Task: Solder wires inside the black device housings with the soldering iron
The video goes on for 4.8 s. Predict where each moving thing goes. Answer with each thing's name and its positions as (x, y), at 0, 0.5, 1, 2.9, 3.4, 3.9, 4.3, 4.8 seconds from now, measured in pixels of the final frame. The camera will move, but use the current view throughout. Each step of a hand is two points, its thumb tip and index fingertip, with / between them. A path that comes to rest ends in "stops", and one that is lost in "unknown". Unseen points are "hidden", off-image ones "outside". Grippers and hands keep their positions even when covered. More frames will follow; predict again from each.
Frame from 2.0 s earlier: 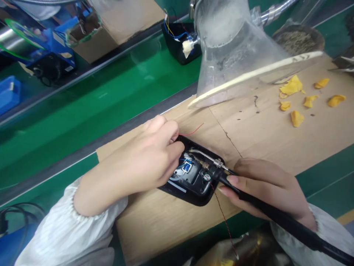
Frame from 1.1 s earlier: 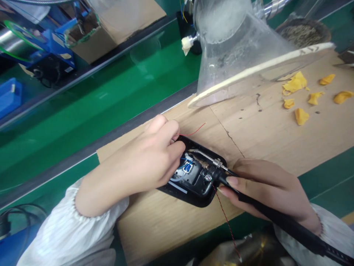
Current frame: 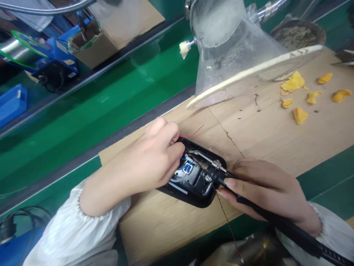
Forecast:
black device housing with wires: (188, 173) (188, 173) (187, 173) (194, 175) stops
black soldering iron: (260, 210) (261, 212) (261, 211) hidden (296, 219) (283, 212) stops
left hand: (181, 153)/(172, 161) (181, 153)/(173, 160) (180, 153)/(175, 158) (187, 150)/(198, 145) (194, 163)/(189, 166) (193, 160)/(191, 161) stops
right hand: (226, 183)/(226, 184) (229, 185)/(233, 188) (232, 186)/(235, 189) unknown

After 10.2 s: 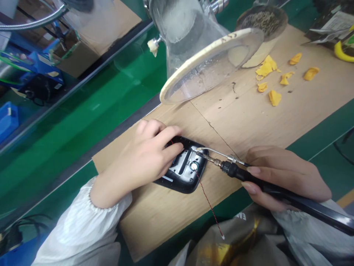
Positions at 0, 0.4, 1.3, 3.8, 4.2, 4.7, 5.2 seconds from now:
black device housing with wires: (178, 164) (180, 167) (174, 195) hidden hidden hidden hidden
black soldering iron: hidden outside (311, 68) (310, 32) (307, 30) (326, 23) (318, 38)
left hand: (177, 148)/(179, 147) (180, 146)/(184, 150) (183, 144)/(186, 147) (92, 105)/(89, 106) (97, 105)/(97, 106) (102, 105)/(101, 105) (103, 105)/(103, 105)

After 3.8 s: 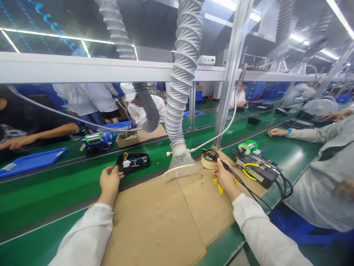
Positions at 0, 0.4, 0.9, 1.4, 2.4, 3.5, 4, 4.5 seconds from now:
left hand: (117, 167)/(114, 167) (119, 167)/(118, 168) (121, 168)/(120, 168) (122, 168)/(122, 168) unknown
right hand: (219, 159)/(218, 163) (223, 157)/(221, 164) (222, 159)/(223, 158) (218, 166)/(220, 163) (218, 164)/(219, 160) (221, 163)/(220, 161) (224, 164)/(224, 162) (219, 160)/(218, 166)

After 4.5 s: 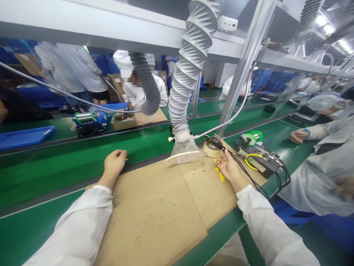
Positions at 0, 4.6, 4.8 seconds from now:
left hand: (124, 154)/(126, 154) (118, 145)/(116, 145) (103, 146)/(101, 147)
right hand: (225, 149)/(221, 154) (133, 229)/(129, 240) (131, 231)/(128, 241)

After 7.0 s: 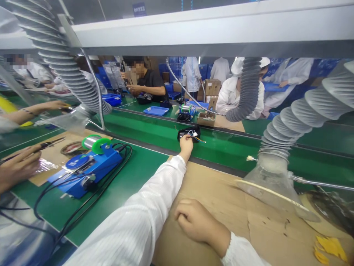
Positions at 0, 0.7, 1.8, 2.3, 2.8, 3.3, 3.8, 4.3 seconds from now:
black device housing with wires: (189, 134) (194, 138) (221, 200) (223, 196) (219, 200) (218, 205) (216, 201) (215, 201)
left hand: (189, 132)/(188, 133) (200, 142)/(197, 141) unknown
right hand: (181, 219)/(176, 223) (181, 219)/(176, 223) (218, 213)/(223, 192) (215, 216)/(220, 203) (221, 215)/(221, 208) (235, 208)/(239, 197) (226, 210)/(225, 203) (227, 210)/(224, 205)

